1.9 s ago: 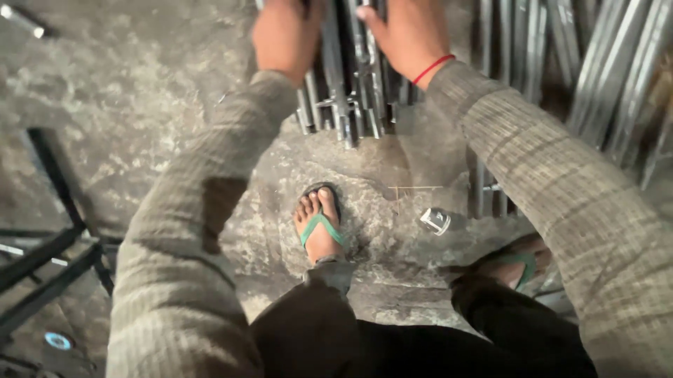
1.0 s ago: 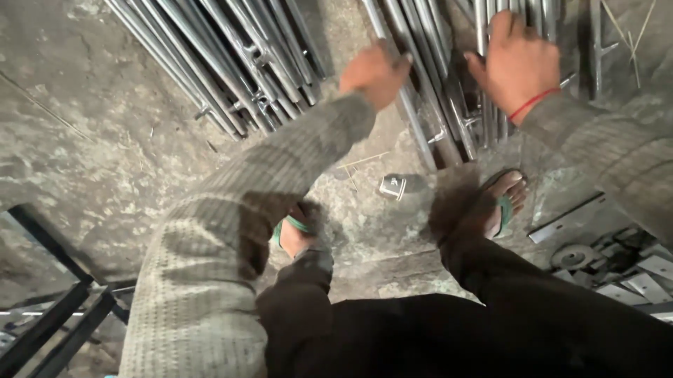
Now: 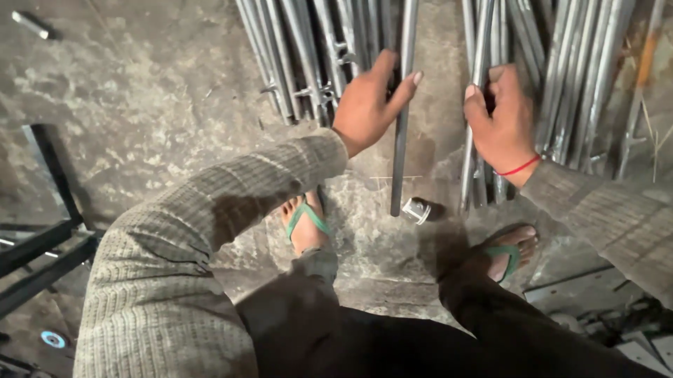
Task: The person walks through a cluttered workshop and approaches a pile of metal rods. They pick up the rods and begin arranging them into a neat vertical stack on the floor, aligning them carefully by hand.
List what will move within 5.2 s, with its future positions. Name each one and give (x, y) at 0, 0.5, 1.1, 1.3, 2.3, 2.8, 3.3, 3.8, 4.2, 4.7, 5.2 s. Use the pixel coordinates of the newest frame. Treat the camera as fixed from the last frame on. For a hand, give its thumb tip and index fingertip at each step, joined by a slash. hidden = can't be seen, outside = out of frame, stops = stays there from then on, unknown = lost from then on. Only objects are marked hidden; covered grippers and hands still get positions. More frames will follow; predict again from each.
steel rod: (405, 105) (337, 90) (311, 60) (313, 56) hidden hidden hidden hidden hidden hidden hidden
steel rod: (476, 100) (417, 83) (360, 46) (352, 45) hidden hidden hidden hidden hidden hidden hidden
steel rod: hidden hidden hidden hidden (478, 99) (476, 107) (462, 122) (437, 120) (337, 85) (326, 73) (316, 62)
pair of steel rods: hidden hidden hidden hidden (497, 112) (499, 110) (478, 124) (466, 119) (396, 78) hidden hidden
left hand: (418, 79)/(394, 74) (337, 43)/(314, 51) outside outside (472, 138)/(456, 129) (475, 121)/(467, 117) (470, 121)/(452, 122) (441, 132)/(424, 128) (338, 41)/(323, 42) unknown
right hand: (469, 89)/(485, 86) (407, 66)/(422, 61) outside outside (493, 129)/(510, 114) (489, 114)/(513, 110) (474, 124)/(489, 118) (452, 134)/(465, 127) (378, 31)/(397, 21) unknown

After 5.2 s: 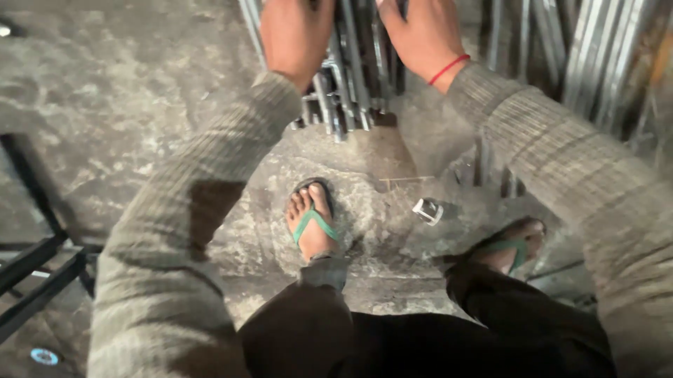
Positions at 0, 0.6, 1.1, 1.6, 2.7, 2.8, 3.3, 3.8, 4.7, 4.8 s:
steel rod: (494, 53) (482, 104) (471, 115) (436, 120) (323, 62) (324, 61) hidden hidden hidden hidden
steel rod: hidden (560, 117) (554, 121) (522, 117) (356, 55) (357, 54) hidden hidden hidden hidden
steel rod: hidden hidden hidden hidden hidden hidden hidden (565, 129) (530, 135) (517, 130)
steel rod: hidden hidden hidden hidden hidden hidden hidden (590, 133) (541, 136) (540, 136)
left hand: outside/(320, 2) (495, 128)/(465, 118) (482, 139)/(460, 131) (446, 143)/(426, 132) (320, 33)/(302, 21) (320, 28)/(303, 15) (317, 15)/outside (458, 118)/(447, 104) (531, 167)/(514, 153) (514, 162)/(496, 147)
right hand: (395, 6)/(413, 10) (555, 125)/(590, 121) (541, 135)/(563, 129) (507, 130)/(510, 132) (340, 47)/(350, 40) (341, 42)/(353, 38) (346, 79)/(354, 36) (579, 140)/(600, 140) (543, 147)/(535, 151) (535, 157)/(529, 159)

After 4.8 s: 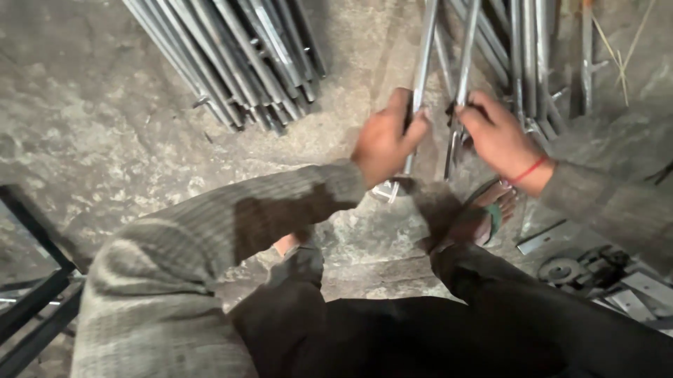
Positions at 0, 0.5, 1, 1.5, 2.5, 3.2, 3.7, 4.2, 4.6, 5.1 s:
steel rod: (421, 84) (236, 69) (215, 65) (211, 64) hidden hidden hidden hidden hidden hidden
steel rod: (463, 86) (342, 61) (246, 47) (248, 47) hidden hidden hidden hidden hidden hidden
steel rod: hidden hidden hidden hidden (515, 58) (499, 66) (472, 67) (453, 70) (345, 60) (194, 59)
steel rod: hidden hidden hidden hidden (527, 60) (516, 68) (486, 68) (473, 71) (412, 74) (222, 55)
left hand: (427, 117)/(412, 106) (253, 91)/(233, 85) (205, 38)/(188, 40) (204, 42)/(183, 38) (517, 81)/(507, 66) (499, 80)/(488, 75) (480, 94)/(468, 87) (458, 95)/(448, 84) (350, 79)/(338, 84) (184, 49)/(187, 55)
right hand: (459, 108)/(458, 112) (335, 95)/(360, 92) (233, 34)/outside (245, 48)/outside (526, 50)/(567, 20) (511, 67)/(528, 58) (473, 82)/(502, 79) (459, 80)/(479, 88) (394, 90)/(418, 96) (193, 28)/(206, 2)

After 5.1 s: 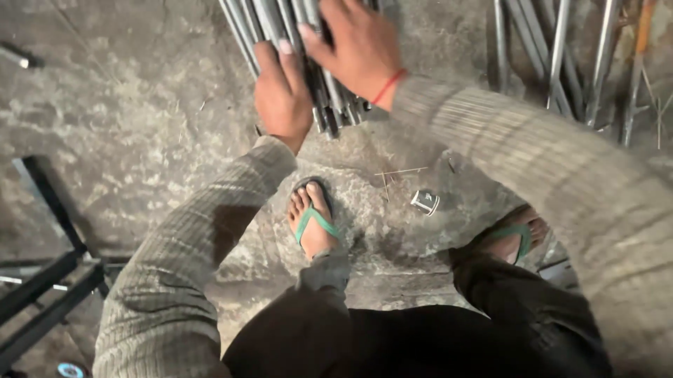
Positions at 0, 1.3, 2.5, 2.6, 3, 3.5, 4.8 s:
steel rod: (556, 63) (556, 63) (514, 117) (511, 115) (483, 119) (416, 109) (304, 60)
steel rod: (603, 63) (600, 108) (536, 117) (525, 118) (493, 119) (426, 109) (325, 58)
left hand: (288, 47)/(282, 53) (533, 136)/(508, 123) (500, 153)/(483, 142) (494, 152)/(477, 141) (475, 158)/(459, 144) (416, 142)/(406, 120) (305, 22)/(284, 12)
right hand: (305, 30)/(321, 8) (575, 119)/(612, 112) (505, 161)/(506, 150) (491, 166)/(491, 154) (463, 180)/(467, 169) (418, 163)/(424, 143) (322, 49)/(337, 32)

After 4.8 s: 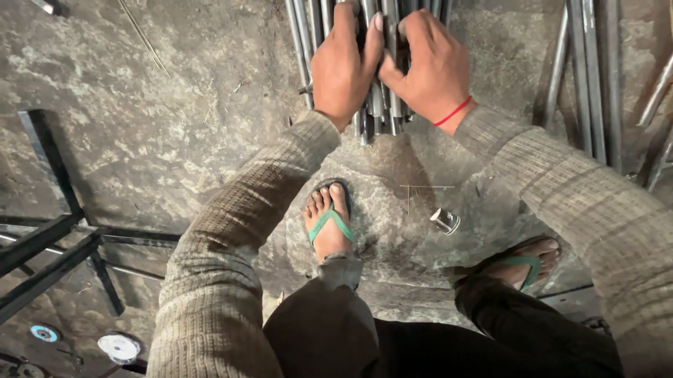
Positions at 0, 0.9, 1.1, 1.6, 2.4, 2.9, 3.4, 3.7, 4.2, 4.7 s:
steel rod: (370, 63) (375, 54) (375, 49) (374, 46) (375, 49) hidden hidden hidden hidden hidden
steel rod: (392, 65) (395, 54) (395, 48) (394, 45) (410, 53) hidden hidden hidden hidden hidden
bunch of steel rods: (587, 84) (587, 84) (587, 84) (587, 84) (587, 84) (587, 84) (582, 131) (569, 141) (542, 151) (428, 85)
left hand: (378, 23)/(357, 8) (382, 20)/(354, 14) (383, 18)/(354, 15) (381, 16)/(352, 18) (390, 15)/(360, 12) (459, 58)/(444, 49) (581, 168)/(551, 157) (576, 162)/(554, 153) (548, 166)/(529, 152) (418, 24)/outside
right hand: (386, 54)/(408, 39) (386, 54)/(408, 33) (386, 53)/(409, 31) (387, 52)/(410, 33) (394, 61)/(416, 31) (563, 147)/(582, 121) (585, 169)/(613, 155) (568, 171)/(594, 161) (536, 181)/(547, 168) (428, 51)/(438, 38)

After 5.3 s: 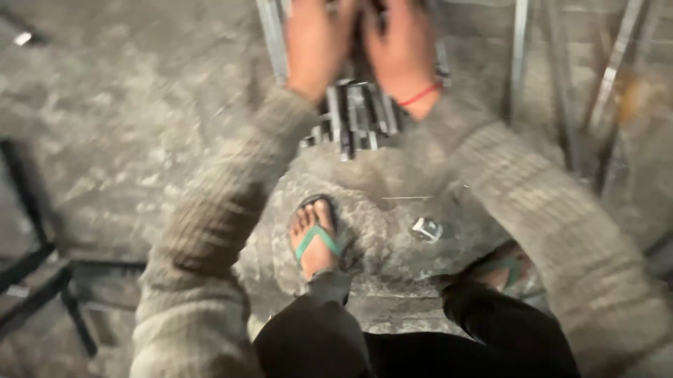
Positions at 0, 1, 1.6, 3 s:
steel rod: (517, 73) (517, 73) (494, 151) hidden
steel rod: (564, 84) (564, 84) (588, 168) hidden
left hand: outside (490, 127)/(473, 117) (516, 141)/(494, 126) (393, 5)/(369, 1)
right hand: (367, 7)/outside (542, 149)/(566, 133) (537, 169)/(554, 162) (404, 16)/(408, 14)

